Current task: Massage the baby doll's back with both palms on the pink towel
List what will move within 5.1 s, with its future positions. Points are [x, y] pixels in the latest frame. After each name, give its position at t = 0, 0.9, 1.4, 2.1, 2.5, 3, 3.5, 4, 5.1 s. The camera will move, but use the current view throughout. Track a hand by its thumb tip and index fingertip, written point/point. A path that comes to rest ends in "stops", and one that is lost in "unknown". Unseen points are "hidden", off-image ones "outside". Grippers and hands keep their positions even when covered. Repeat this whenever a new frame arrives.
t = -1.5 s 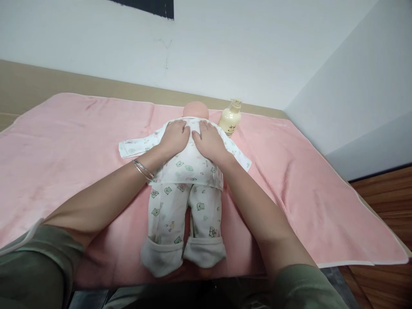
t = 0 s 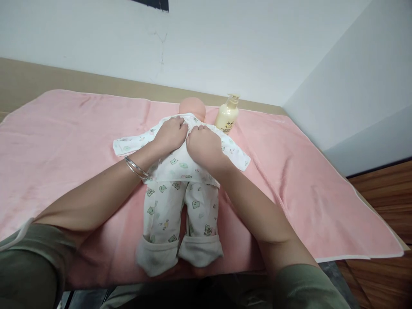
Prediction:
left hand: [185, 124]/[187, 132] [189, 133]/[191, 137] [187, 129]/[185, 135] [186, 126]/[188, 133] [186, 126]/[189, 128] [184, 127]/[190, 121] [184, 127]/[188, 121] [183, 127]/[188, 121] [192, 95]/[204, 100]
right hand: [195, 136]/[194, 136] [195, 124]/[195, 132] [195, 128]/[196, 139] [194, 129]/[193, 133] [196, 128]/[191, 126] [197, 125]/[192, 112] [193, 128]/[188, 118] [192, 132]/[187, 121] [219, 109]/[218, 93]

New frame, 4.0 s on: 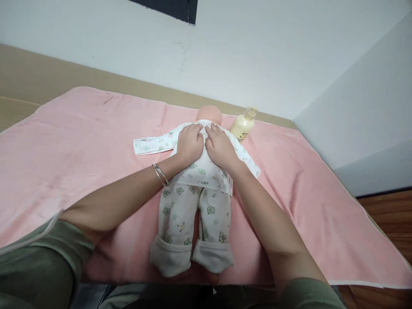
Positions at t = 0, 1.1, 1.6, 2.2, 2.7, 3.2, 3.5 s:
left hand: [199, 133]/[204, 127] [214, 105]/[223, 109] [226, 89]/[232, 101] [226, 92]/[235, 104] [212, 91]/[221, 90] [200, 76]/[214, 73] [202, 72]/[218, 68]
right hand: [208, 138]/[203, 127] [236, 119]/[237, 104] [238, 119]/[238, 108] [240, 117]/[238, 108] [243, 120]/[235, 117] [245, 116]/[238, 107] [241, 117]/[240, 102]

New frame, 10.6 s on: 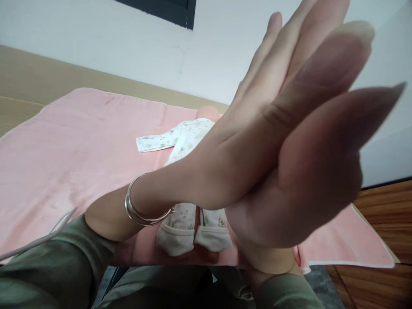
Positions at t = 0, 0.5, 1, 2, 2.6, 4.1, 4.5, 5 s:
baby doll in white pajamas: [190, 146] [190, 146] [190, 146] [201, 174] stops

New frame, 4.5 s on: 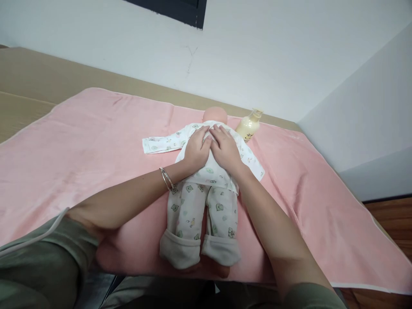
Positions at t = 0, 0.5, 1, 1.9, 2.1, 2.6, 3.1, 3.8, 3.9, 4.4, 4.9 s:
right hand: [212, 138]/[210, 128] [212, 139]/[208, 128] [214, 143]/[217, 137] [215, 137]/[215, 132] [218, 137]/[220, 129] [213, 134]/[217, 127] [211, 144]/[209, 132] [211, 145]/[211, 132] [214, 140]/[214, 128] [216, 147]/[211, 145] [216, 136]/[217, 127]

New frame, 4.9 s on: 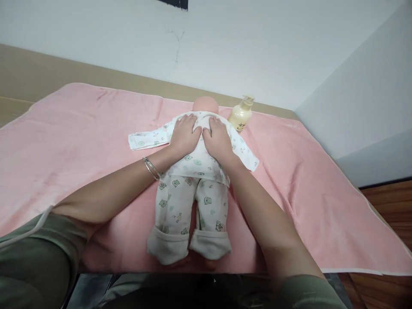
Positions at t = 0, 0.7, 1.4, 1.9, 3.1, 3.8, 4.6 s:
right hand: [205, 127]/[206, 118] [206, 129]/[205, 113] [209, 122]/[205, 110] [197, 134]/[200, 120] [245, 95]/[244, 87] [250, 88]/[243, 98] [260, 89]/[246, 94]

